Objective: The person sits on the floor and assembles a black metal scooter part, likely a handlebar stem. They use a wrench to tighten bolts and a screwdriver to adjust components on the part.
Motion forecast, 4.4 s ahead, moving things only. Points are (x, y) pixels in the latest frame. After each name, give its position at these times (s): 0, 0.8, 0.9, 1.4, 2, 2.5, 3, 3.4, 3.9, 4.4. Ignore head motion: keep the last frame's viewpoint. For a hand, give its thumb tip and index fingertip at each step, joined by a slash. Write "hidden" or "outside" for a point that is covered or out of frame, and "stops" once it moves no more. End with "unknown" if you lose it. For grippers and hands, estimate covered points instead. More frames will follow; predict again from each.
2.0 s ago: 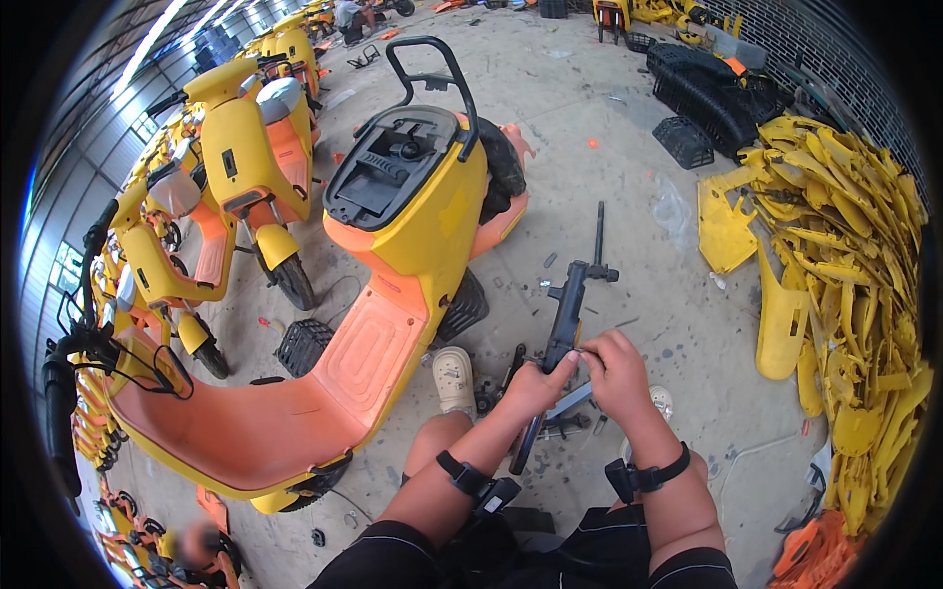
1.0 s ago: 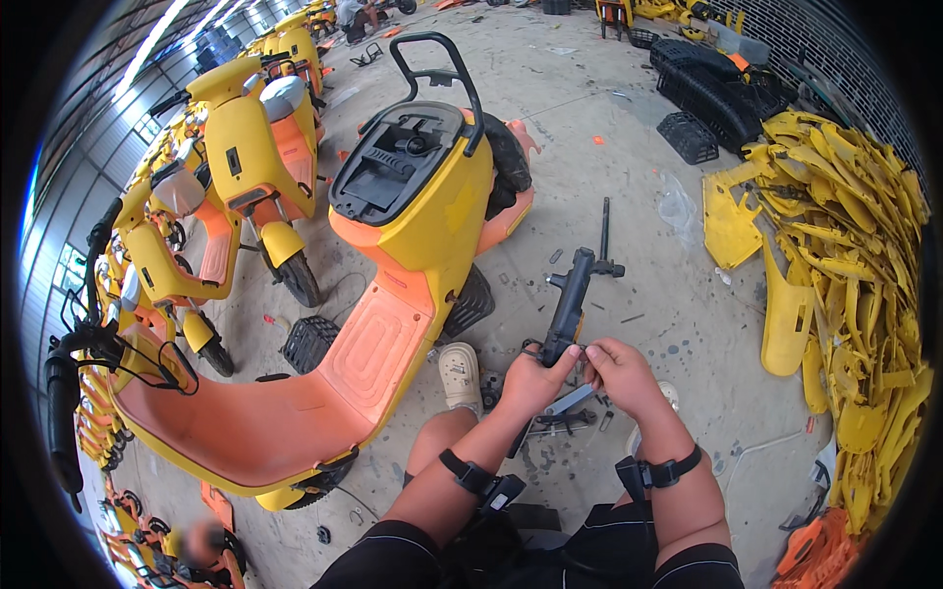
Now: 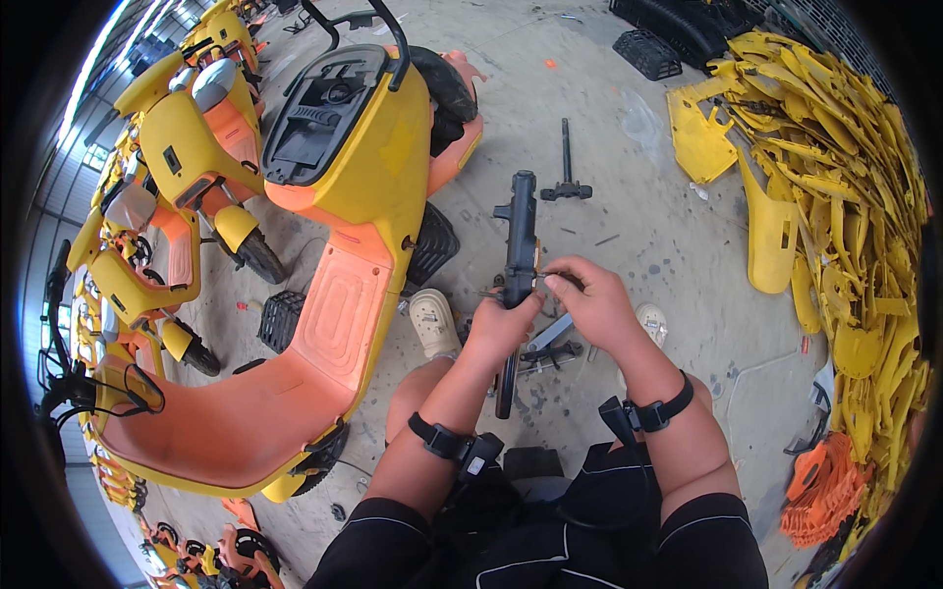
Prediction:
black scooter fork leg with chrome tube: (517, 283) (520, 281) (518, 281) (522, 280) (525, 270) (532, 250) (526, 247) (519, 256) (516, 277) (518, 284)
small dark screwdriver bit: (554, 274) (548, 273) (548, 276) (546, 266) (552, 258) (558, 243) (562, 238) (554, 246) (548, 266) (555, 276)
left hand: (540, 295)/(531, 306) (542, 291)/(534, 303) (540, 292)/(531, 299) (544, 290)/(538, 304) (547, 280)/(538, 297) (543, 270)/(536, 265) (537, 264)/(531, 268) (531, 271)/(523, 272) (531, 292)/(515, 291) (532, 300)/(507, 299)
right hand: (553, 278)/(550, 271) (555, 277)/(553, 278) (556, 277)/(555, 278) (552, 268)/(552, 270) (545, 267)/(552, 252) (562, 253)/(561, 254) (559, 242)/(556, 232) (560, 252)/(563, 246) (555, 276)/(556, 271) (559, 283)/(559, 274)

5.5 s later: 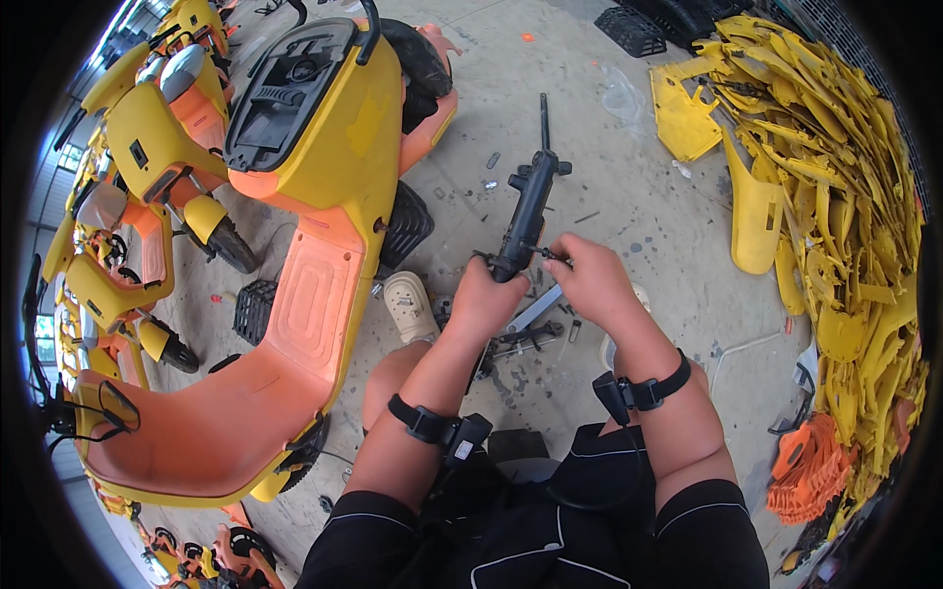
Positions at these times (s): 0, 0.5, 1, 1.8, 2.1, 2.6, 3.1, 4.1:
black scooter fork leg with chrome tube: (508, 262) (521, 268) (488, 239) (493, 212) (476, 225) (480, 265) (475, 275) (496, 250)
small dark screwdriver bit: (548, 253) (555, 261) (536, 241) (531, 239) (528, 249) (551, 250) (576, 252) (515, 255)
left hand: (524, 278)/(493, 277) (530, 289)/(497, 282) (516, 244)/(504, 264) (517, 227)/(521, 236) (500, 239)/(499, 243) (500, 280)/(497, 286) (494, 285)/(484, 284) (519, 266)/(476, 238)
right hand: (549, 264)/(557, 253) (551, 265)/(551, 265) (538, 246)/(538, 250) (532, 246)/(533, 252) (531, 253)/(539, 256) (559, 312)/(570, 308) (568, 255)/(571, 252) (524, 258)/(516, 258)

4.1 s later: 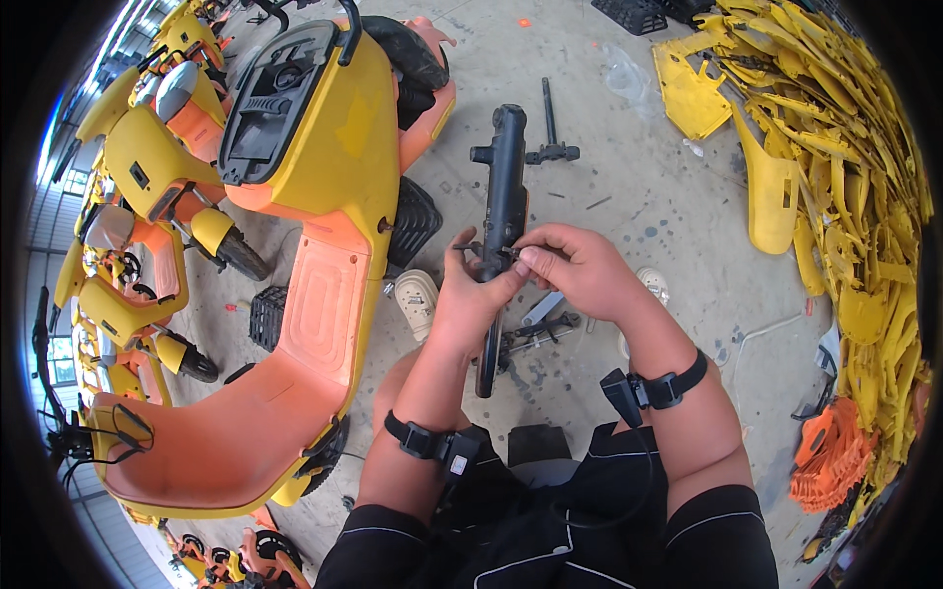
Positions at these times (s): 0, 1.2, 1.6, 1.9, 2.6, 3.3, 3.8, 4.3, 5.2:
black scooter fork leg with chrome tube: (498, 247) (498, 273) (511, 253) (523, 252) (514, 249) (513, 255) (496, 262) (455, 278) (460, 267)
small dark screwdriver bit: (517, 252) (509, 301) hidden hidden hidden hidden hidden (473, 256) (481, 260)
left hand: (523, 263)/(478, 235) (480, 274)/(499, 268) (500, 263)/(490, 251) (520, 265)/(494, 250) (513, 230)/(531, 266) (530, 257)/(513, 261) (508, 249)/(510, 264) (445, 249)/(467, 267) (456, 249)/(471, 267)
right hand: (526, 255)/(519, 254) (514, 299)/(511, 320) (523, 284)/(517, 297) (526, 292)/(524, 307) (534, 260)/(537, 262) (536, 266)/(533, 263) (608, 220)/(601, 211) (564, 353)/(561, 362) (536, 298)/(534, 295)

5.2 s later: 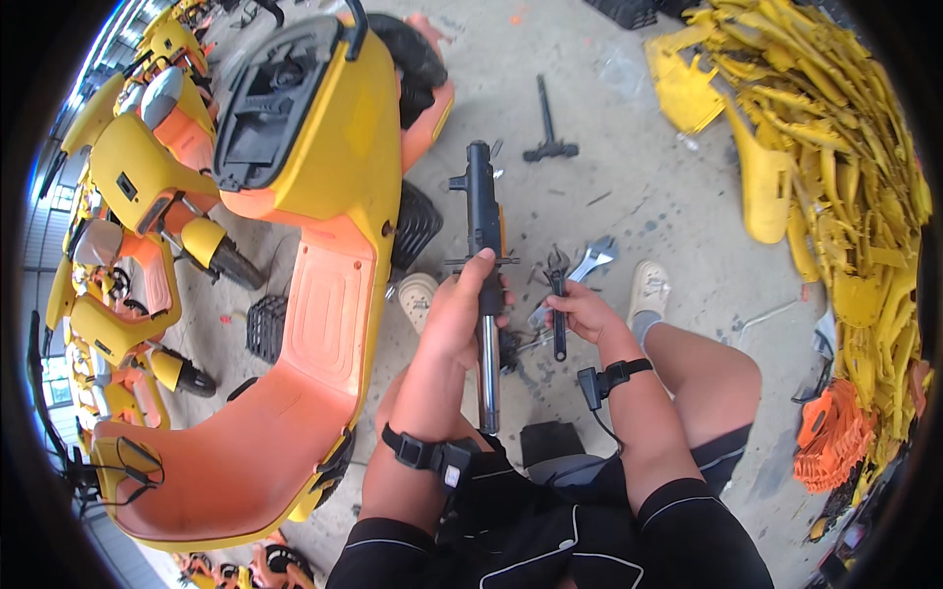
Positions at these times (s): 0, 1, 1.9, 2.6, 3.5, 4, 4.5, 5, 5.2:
black scooter fork leg with chrome tube: (488, 268) (510, 260) (514, 265) (513, 267) (523, 269) (533, 269) (550, 270) (550, 276) (550, 285)
black adjustable wrench: (558, 299) (576, 278) (573, 276) (570, 271) (576, 270) (581, 278) (596, 275) stops
small dark screwdriver bit: (510, 261) (530, 254) (534, 261) (531, 261) hidden hidden hidden hidden hidden
left hand: (485, 250)/(498, 268) (493, 237)/(521, 259) (506, 249)/(527, 263) (510, 246)/(522, 263) (527, 244)/(539, 273) (540, 251)/(547, 277) (539, 246)/(560, 279) (537, 256)/(559, 286) (537, 262)/(562, 293)
right hand: (551, 296)/(548, 293) (569, 272)/(573, 285) (553, 280)/(580, 295) (557, 281)/(578, 279) (566, 283)/(570, 276) (561, 293)/(564, 281) (576, 286)/(586, 281) (576, 294)/(600, 283) (576, 299)/(599, 285)

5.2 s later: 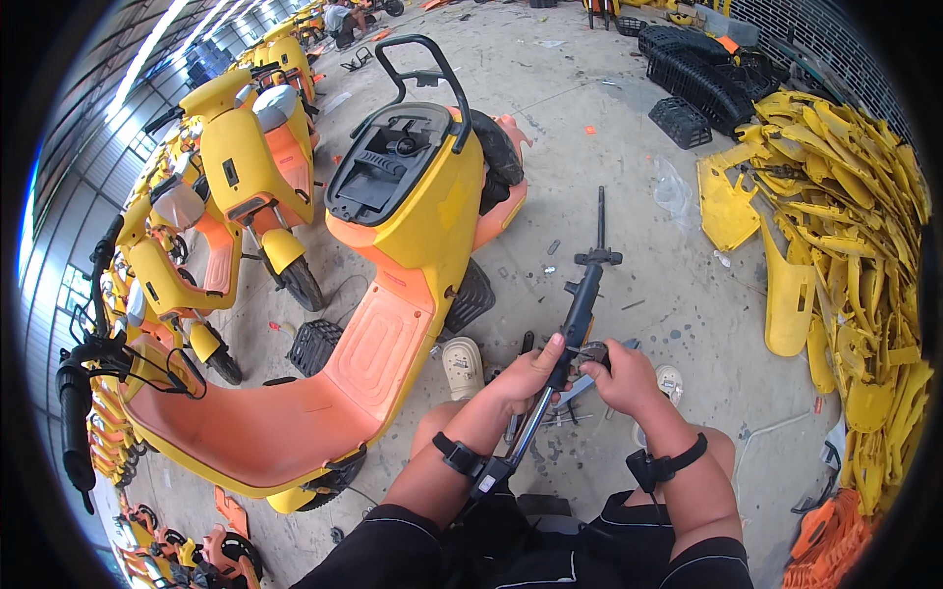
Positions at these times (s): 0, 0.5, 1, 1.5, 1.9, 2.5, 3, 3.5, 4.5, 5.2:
black scooter fork leg with chrome tube: (564, 353) (563, 370) (559, 403) (557, 367) (548, 352) (544, 342) (536, 339) (556, 340) (552, 331) (558, 317)
black adjustable wrench: (603, 355) (599, 362) (620, 382) (631, 353) (631, 332) (628, 325) (620, 330) (597, 338) (592, 337) (599, 322)
small dark screwdriver bit: hidden hidden hidden (577, 357) (568, 339) (564, 327) hidden hidden hidden hidden
left hand: (557, 333)/(574, 364) (550, 340)/(572, 375) (543, 368)/(576, 402) (544, 331)/(567, 370) (540, 319)/(559, 348) (542, 315)/(551, 339) (549, 332)/(550, 339) (566, 337)/(566, 336) (561, 330)/(551, 327) (567, 320)/(566, 317)
right hand: (583, 366)/(603, 361) (581, 373)/(600, 365) (586, 392)/(604, 380) (604, 364)/(600, 336) (600, 337)/(587, 315) (612, 326)/(596, 298) (614, 333)/(603, 302) (600, 346)/(587, 315) (593, 347)/(584, 316) (595, 328)/(590, 301)

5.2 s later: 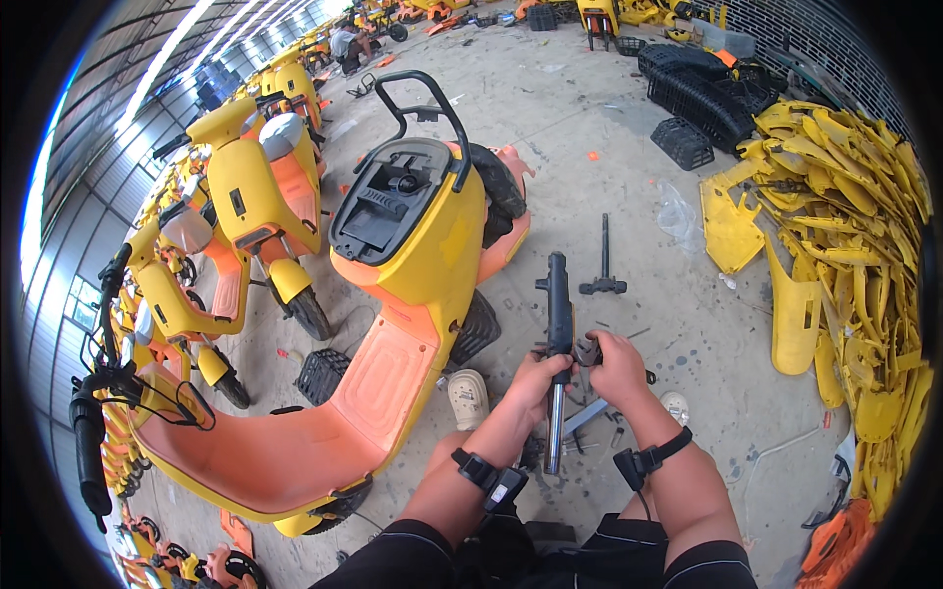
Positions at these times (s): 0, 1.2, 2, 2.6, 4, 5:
black scooter fork leg with chrome tube: (560, 353) (557, 369) (542, 394) (545, 398) (574, 361) (561, 361)
black adjustable wrench: (601, 358) (609, 361) (596, 390) (598, 398) (615, 368) (620, 368)
left hand: (569, 356)/(568, 353) (561, 353)/(566, 357) (547, 378)/(551, 383) (550, 384)/(559, 389) (587, 364)/(567, 358) (515, 343)/(571, 356)
right hand: (597, 363)/(592, 337) (589, 360)/(590, 352) (578, 386)/(579, 376) (581, 393)/(582, 381) (595, 365)/(602, 368) (586, 361)/(582, 360)

